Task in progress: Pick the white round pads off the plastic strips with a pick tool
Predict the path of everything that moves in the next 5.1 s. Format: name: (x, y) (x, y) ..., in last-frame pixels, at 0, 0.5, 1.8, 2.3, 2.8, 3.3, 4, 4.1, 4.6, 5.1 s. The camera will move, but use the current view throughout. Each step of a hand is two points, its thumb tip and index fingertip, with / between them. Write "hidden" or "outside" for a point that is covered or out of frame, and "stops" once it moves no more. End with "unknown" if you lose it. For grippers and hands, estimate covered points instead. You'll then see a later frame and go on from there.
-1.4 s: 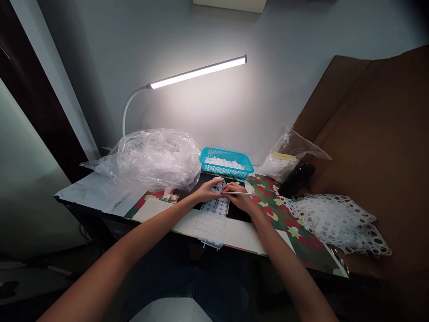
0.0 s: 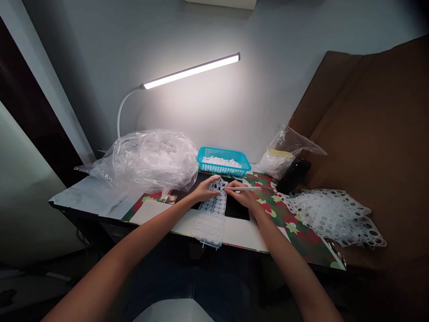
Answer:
thin white pick tool: (244, 188) (237, 190) (251, 184) (247, 184) (251, 184) (241, 188) (236, 195) (234, 195) (244, 190) (240, 195)
left hand: (221, 194)/(222, 178) (221, 195)/(223, 178) (221, 187)/(221, 178) (217, 178)/(220, 175) (219, 183)/(221, 179) (222, 193)/(223, 177) (221, 199)/(226, 178) stops
right hand: (225, 189)/(226, 191) (222, 190)/(224, 195) (231, 180)/(234, 184) (228, 184)/(228, 185) (233, 179)/(234, 182) (224, 186)/(224, 187) (219, 190)/(219, 195) (218, 191)/(218, 195) (231, 179)/(229, 181) (224, 187)/(222, 190)

